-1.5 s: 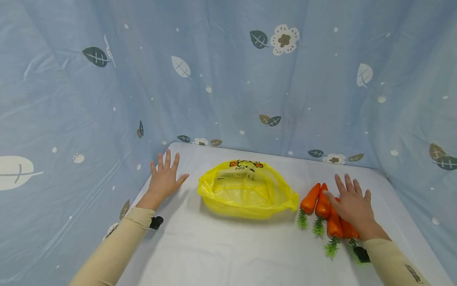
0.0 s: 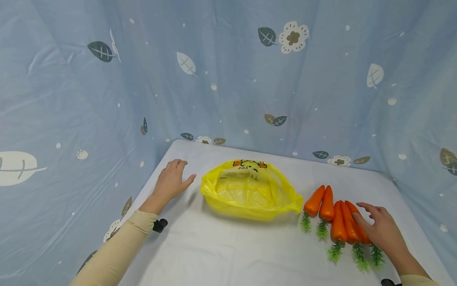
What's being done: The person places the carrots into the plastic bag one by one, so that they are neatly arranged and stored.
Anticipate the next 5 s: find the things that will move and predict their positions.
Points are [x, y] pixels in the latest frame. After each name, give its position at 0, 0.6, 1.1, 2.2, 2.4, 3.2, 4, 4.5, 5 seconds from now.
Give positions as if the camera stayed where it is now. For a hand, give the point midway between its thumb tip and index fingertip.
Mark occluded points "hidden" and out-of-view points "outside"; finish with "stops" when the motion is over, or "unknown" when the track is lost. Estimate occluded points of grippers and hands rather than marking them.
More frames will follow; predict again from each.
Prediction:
left hand: [187, 171] [190, 171] [194, 172] [208, 175] [211, 177] [213, 184] stops
right hand: [358, 211] [360, 217] [362, 223] [359, 224] [358, 224] [358, 224] [362, 221] stops

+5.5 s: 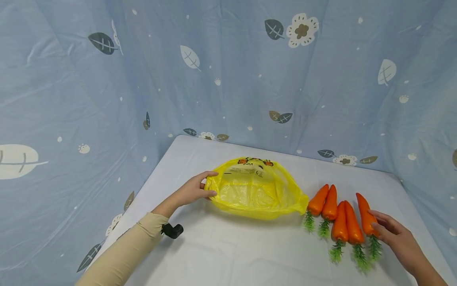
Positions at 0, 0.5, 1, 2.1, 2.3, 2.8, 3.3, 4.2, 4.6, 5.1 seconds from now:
orange carrot with green leaves: [368, 216] [364, 213] [357, 211] [339, 204] [336, 203] [328, 200] [323, 195] [314, 191] [308, 189] [297, 188]
right hand: [370, 218] [367, 216] [361, 215] [342, 205] [339, 204] [333, 202] [327, 197] [319, 195] [314, 193] [303, 192]

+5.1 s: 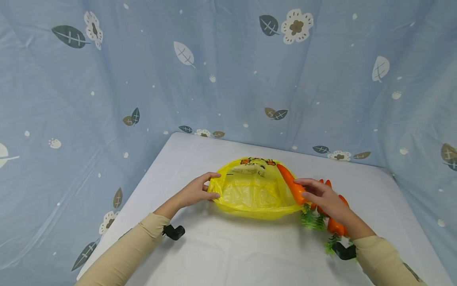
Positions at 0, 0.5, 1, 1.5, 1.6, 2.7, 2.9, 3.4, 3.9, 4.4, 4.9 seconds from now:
orange carrot with green leaves: [293, 185] [284, 185] [279, 183] [271, 181] [270, 180] [255, 179] [253, 179] [246, 182] [239, 183] [235, 184] [231, 187]
right hand: [298, 189] [288, 187] [281, 183] [274, 178] [272, 178] [254, 177] [252, 177] [243, 180] [235, 184] [231, 186] [227, 191]

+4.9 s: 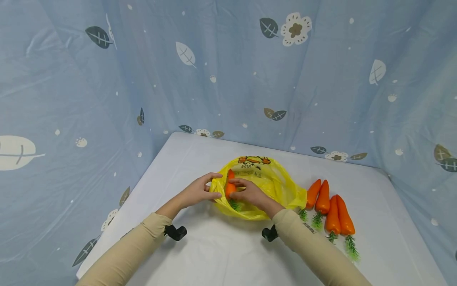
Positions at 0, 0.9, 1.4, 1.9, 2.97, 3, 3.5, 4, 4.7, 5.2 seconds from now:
right hand: [226, 190] [224, 191] [227, 191] [232, 190] [253, 185] [254, 184] [265, 179] [275, 179] [291, 178] [301, 179]

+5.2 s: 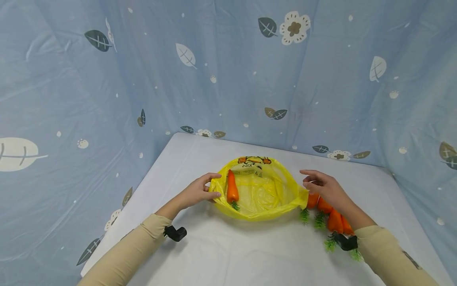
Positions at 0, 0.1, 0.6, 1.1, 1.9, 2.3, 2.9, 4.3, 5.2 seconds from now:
orange carrot with green leaves: [346, 223] [346, 223] [346, 223] [346, 223] [346, 223] [346, 223] [346, 223] [339, 210] [343, 206]
right hand: [302, 178] [304, 179] [311, 182] [318, 187] [328, 194] [334, 197] [344, 203] [345, 217] [351, 213]

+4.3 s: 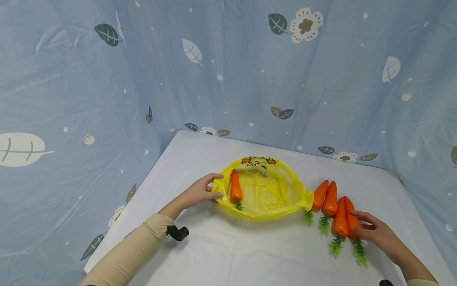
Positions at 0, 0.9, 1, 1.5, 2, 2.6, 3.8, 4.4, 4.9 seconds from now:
orange carrot with green leaves: [353, 219] [357, 217] [357, 216] [356, 213] [356, 210] [352, 205] [341, 201] [334, 199] [329, 198]
right hand: [350, 221] [356, 217] [356, 217] [357, 214] [358, 211] [354, 208] [343, 205] [336, 203] [332, 203]

